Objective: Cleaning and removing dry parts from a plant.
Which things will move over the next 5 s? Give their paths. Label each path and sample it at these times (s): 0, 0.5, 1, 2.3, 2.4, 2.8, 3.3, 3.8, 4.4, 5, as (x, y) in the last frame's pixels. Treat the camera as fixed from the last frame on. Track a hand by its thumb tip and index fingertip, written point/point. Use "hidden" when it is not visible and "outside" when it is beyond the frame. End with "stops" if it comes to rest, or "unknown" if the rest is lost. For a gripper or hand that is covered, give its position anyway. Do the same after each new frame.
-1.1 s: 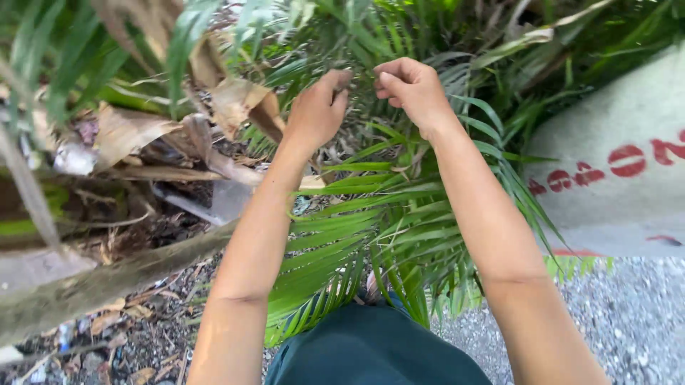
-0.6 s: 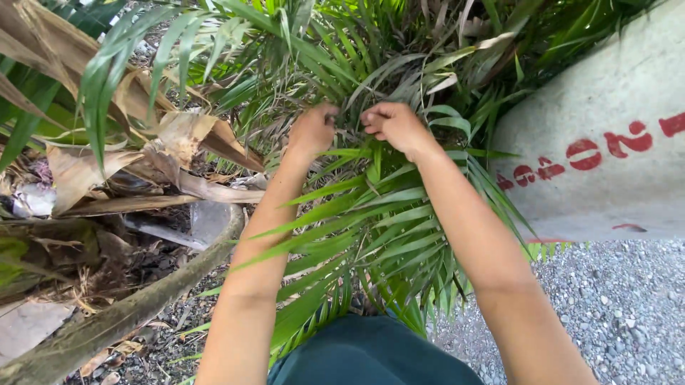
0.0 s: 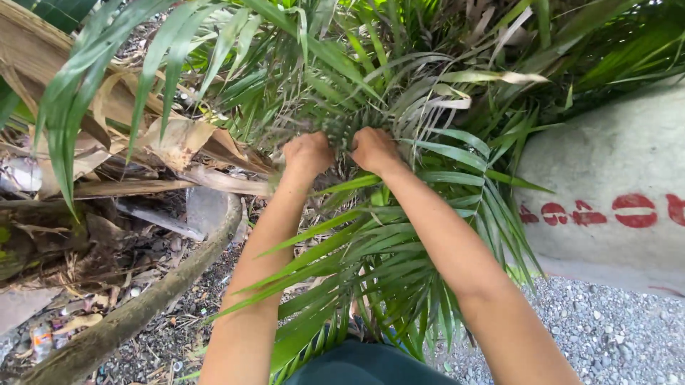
bunch of dry grey-brown palm leaflets: (340, 134) (377, 138) (400, 108) (372, 108) (369, 114) (385, 101) (372, 124) (382, 120) (327, 124) (207, 168)
left hand: (329, 151)/(320, 147) (337, 155)/(356, 130) (369, 136)/(370, 124) (350, 110)/(347, 110) (344, 106)/(344, 105) (357, 130)/(350, 119) (359, 128)/(353, 118) (360, 140)/(353, 128) (318, 120)/(316, 109) (178, 173)/(180, 166)
right hand: (356, 153)/(355, 147) (408, 122)/(405, 123) (391, 117)/(393, 114) (366, 121)/(366, 120) (364, 131)/(365, 128) (376, 104)/(377, 105) (376, 135)/(371, 115) (386, 123)/(385, 112) (292, 137)/(291, 127) (177, 194)/(177, 188)

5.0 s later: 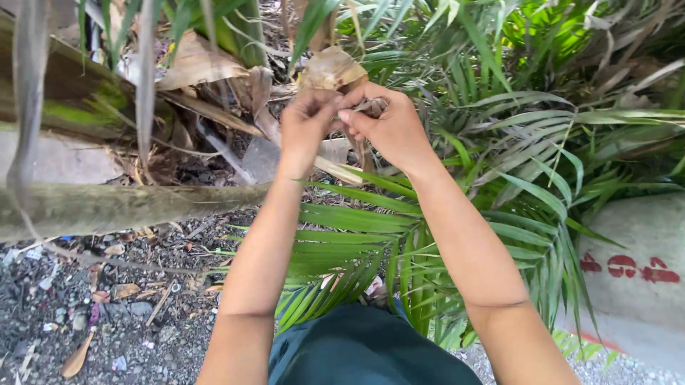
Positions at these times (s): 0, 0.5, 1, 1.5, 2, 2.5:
bunch of dry grey-brown palm leaflets: (367, 107) (351, 110) hidden hidden hidden hidden
long withered palm leaflet: hidden hidden hidden outside (637, 161) (575, 146)
left hand: (335, 102)/(338, 97) (268, 86)/(276, 82) (431, 106)/(452, 76) (541, 132)/(577, 114) (590, 153)/(597, 142) (540, 184)/(526, 170)
right hand: (343, 115)/(344, 110) (340, 126)/(342, 102) (522, 103)/(545, 81) (643, 147)/(646, 133) (573, 180)/(564, 164) (611, 161)/(604, 151)

